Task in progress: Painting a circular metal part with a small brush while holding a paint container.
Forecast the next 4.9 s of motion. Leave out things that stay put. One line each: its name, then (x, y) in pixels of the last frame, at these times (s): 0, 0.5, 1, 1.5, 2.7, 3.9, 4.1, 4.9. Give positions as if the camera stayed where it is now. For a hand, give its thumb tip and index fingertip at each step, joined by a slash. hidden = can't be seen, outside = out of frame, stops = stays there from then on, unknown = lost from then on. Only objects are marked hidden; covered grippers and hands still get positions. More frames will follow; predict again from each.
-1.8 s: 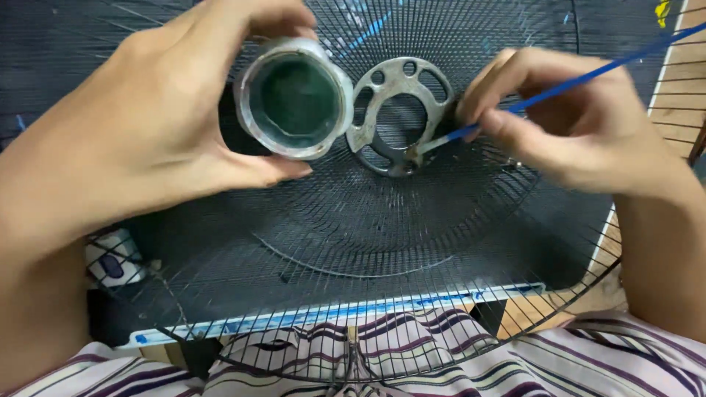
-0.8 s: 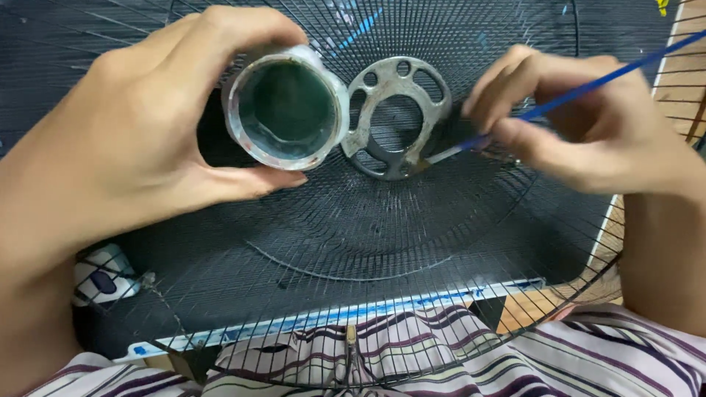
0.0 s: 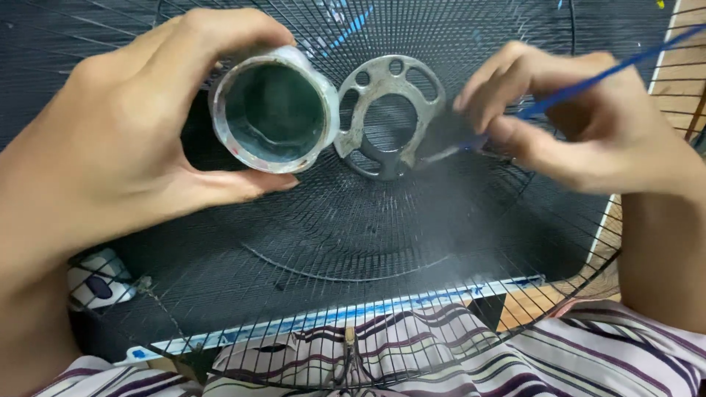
right hand: (493, 124)/(485, 134) (494, 123)/(486, 130) (523, 108)/(510, 108) (531, 88)/(518, 90) (547, 63)/(540, 75) (471, 141)/(462, 142) (463, 156)/(452, 156) (429, 145)/(419, 148)

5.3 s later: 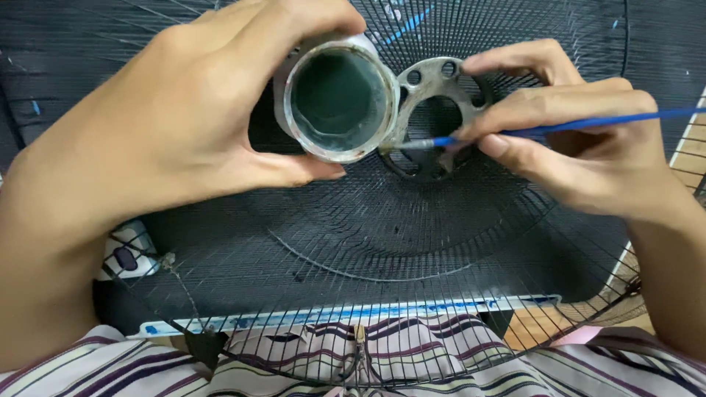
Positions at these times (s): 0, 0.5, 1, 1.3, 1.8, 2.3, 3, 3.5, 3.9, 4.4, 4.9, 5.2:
right hand: (482, 143)/(468, 140) (487, 150)/(468, 144) (497, 145)/(471, 153) (504, 129)/(479, 141) (509, 118)/(486, 136) (509, 120)/(482, 135) (512, 115)/(487, 131) (513, 117)/(488, 132) (514, 113)/(489, 130) (521, 113)/(505, 139) (537, 109)/(516, 132) (545, 107)/(524, 130)

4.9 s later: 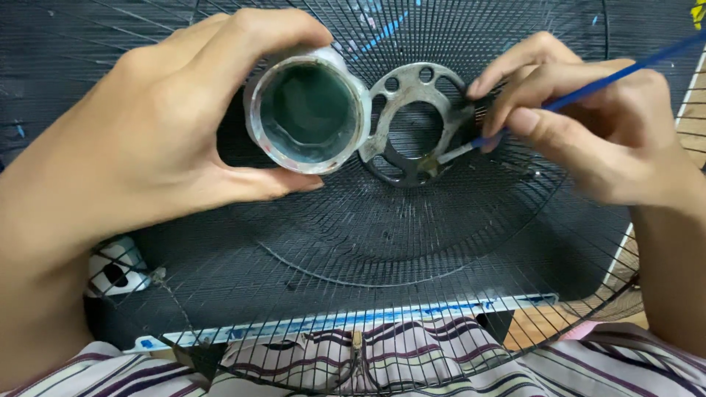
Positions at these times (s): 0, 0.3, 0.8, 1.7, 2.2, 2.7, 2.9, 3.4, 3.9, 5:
right hand: (508, 114)/(492, 136) (516, 112)/(500, 134) (520, 108)/(503, 133) (504, 139)/(480, 150) (493, 151)/(467, 160) (491, 159)/(465, 163) (486, 163)/(460, 165) (474, 170)/(447, 168) (459, 161)/(433, 160) (477, 138)/(452, 143)

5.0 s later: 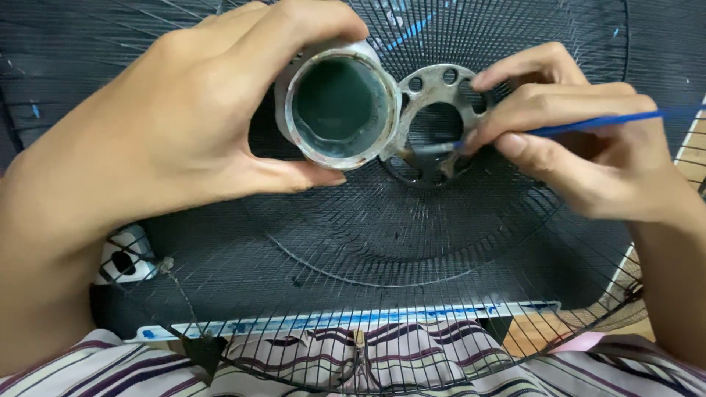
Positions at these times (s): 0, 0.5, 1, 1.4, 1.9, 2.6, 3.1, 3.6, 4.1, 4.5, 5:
right hand: (505, 141)/(476, 145) (509, 130)/(482, 140) (510, 129)/(483, 138) (514, 130)/(489, 145) (516, 132)/(485, 145) (515, 133)/(489, 142) (533, 129)/(515, 146) (545, 123)/(524, 147) (544, 128)/(522, 152) (550, 128)/(527, 153) (542, 144)/(527, 164)

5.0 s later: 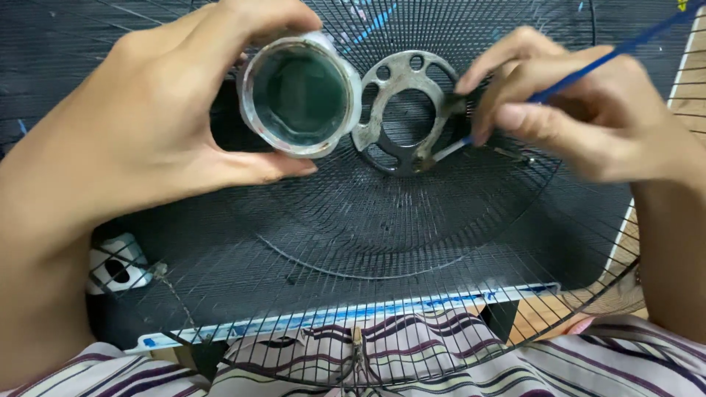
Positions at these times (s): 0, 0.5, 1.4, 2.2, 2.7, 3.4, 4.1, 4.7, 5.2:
left hand: (306, 174)/(305, 26) (308, 171)/(309, 33) (309, 168)/(307, 44) (303, 172)/(305, 27) stops
right hand: (504, 118)/(495, 141) (512, 134)/(493, 148) (495, 156)/(469, 158) (524, 124)/(501, 134) (563, 70)/(539, 84) (557, 77)/(530, 97) (514, 121)/(490, 131) (501, 128)/(479, 138) (510, 132)/(488, 146)

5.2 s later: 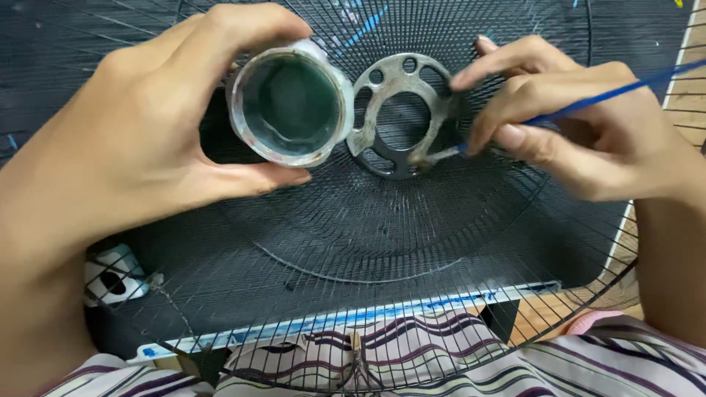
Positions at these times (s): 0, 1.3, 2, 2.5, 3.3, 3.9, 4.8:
left hand: (300, 185)/(296, 36) (309, 192)/(301, 52) (289, 181)/(322, 86) (303, 185)/(308, 60) (300, 174)/(279, 33) (298, 174)/(280, 26) (296, 170)/(277, 26)
right hand: (505, 136)/(483, 149) (613, 50)/(560, 75) (360, 190)/(350, 174) (539, 115)/(521, 97) (479, 90)/(465, 100) (477, 101)/(473, 125) (469, 112)/(452, 127)

